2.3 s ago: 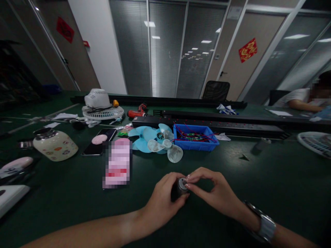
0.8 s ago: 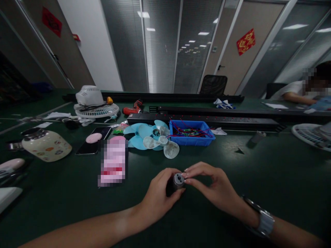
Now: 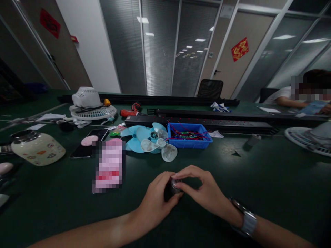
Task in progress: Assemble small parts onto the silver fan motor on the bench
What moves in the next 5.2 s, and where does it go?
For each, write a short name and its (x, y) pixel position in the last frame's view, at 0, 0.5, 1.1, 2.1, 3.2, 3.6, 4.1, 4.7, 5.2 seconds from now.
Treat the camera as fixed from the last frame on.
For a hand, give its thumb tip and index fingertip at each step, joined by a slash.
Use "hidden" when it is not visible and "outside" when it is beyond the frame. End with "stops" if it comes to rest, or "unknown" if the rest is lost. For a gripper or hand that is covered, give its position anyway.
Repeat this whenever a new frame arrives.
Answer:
left hand: (177, 193)/(180, 182) (178, 193)/(181, 181) (179, 194)/(181, 181) (179, 194)/(180, 180) (178, 194)/(180, 181) (179, 194)/(181, 180) (183, 196)/(181, 180) (186, 201)/(186, 181) (183, 202)/(182, 170)
right hand: (177, 185)/(174, 178) (178, 188)/(182, 182) (200, 181)/(199, 178) (178, 183)/(176, 181) (178, 181)/(176, 179) (196, 186)/(194, 184) (197, 192)/(195, 191) (183, 185)/(183, 186) (181, 193)/(181, 173)

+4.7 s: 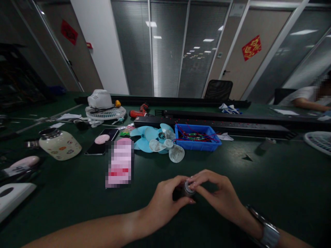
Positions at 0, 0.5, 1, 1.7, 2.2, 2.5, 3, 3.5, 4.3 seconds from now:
left hand: (194, 204)/(194, 183) (191, 204)/(191, 172) (191, 187)/(194, 185) (192, 180)/(194, 179) (170, 185)/(173, 181) (175, 179)/(179, 176) (191, 181)/(196, 181) (194, 186)/(199, 185) (197, 191)/(202, 184)
right hand: (192, 186)/(192, 187) (190, 195)/(189, 174) (187, 197)/(184, 185) (186, 197)/(190, 189) (188, 193)/(190, 185) (188, 194)/(189, 185) (186, 198)/(188, 189) (186, 198)/(187, 190) (187, 199)/(187, 185)

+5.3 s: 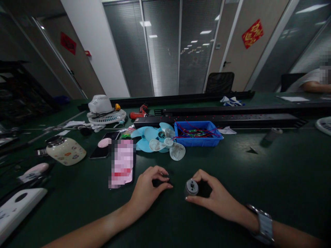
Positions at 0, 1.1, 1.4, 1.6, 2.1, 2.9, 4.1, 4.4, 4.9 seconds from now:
left hand: (171, 186)/(167, 176) (193, 182)/(188, 179) (196, 185)/(191, 179) (196, 187)/(196, 176) (193, 185)/(196, 167) (194, 180)/(185, 167) (192, 177)/(190, 175) (191, 176)/(185, 171) (195, 186)/(198, 171)

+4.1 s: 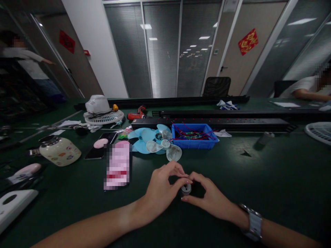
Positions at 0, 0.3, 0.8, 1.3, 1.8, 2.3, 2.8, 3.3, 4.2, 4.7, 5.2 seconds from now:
left hand: (187, 179)/(186, 176) (187, 177)/(181, 172) (190, 187)/(193, 172) (192, 187)/(184, 176) (190, 188)/(193, 174) (193, 185)/(184, 178) (190, 187)/(190, 182) (180, 174)/(175, 170) (181, 180)/(178, 171) (190, 186)/(188, 177) (187, 186)/(185, 179)

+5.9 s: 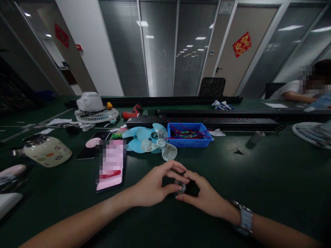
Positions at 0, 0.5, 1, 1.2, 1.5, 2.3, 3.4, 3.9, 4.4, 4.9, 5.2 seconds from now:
left hand: (181, 188)/(188, 172) (175, 177)/(172, 169) (156, 182)/(156, 180) (155, 183)/(158, 177) (164, 175)/(163, 170) (182, 184)/(182, 175) (182, 187)/(186, 179) (183, 186)/(187, 182) (184, 186)/(181, 179) (159, 179)/(158, 171) (153, 181)/(155, 170)

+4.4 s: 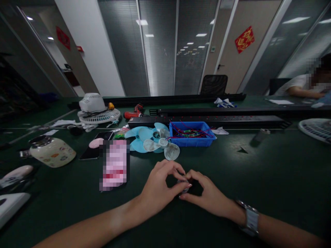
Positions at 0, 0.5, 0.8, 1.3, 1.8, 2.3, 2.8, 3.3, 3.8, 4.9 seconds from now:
left hand: (187, 185)/(184, 179) (162, 178)/(161, 170) (156, 181)/(158, 169) (184, 183)/(182, 165) (187, 185)/(187, 168) (186, 184)/(186, 171) (188, 183)/(182, 173) (187, 188)/(190, 168) (179, 169)/(169, 157) (176, 176)/(174, 170)

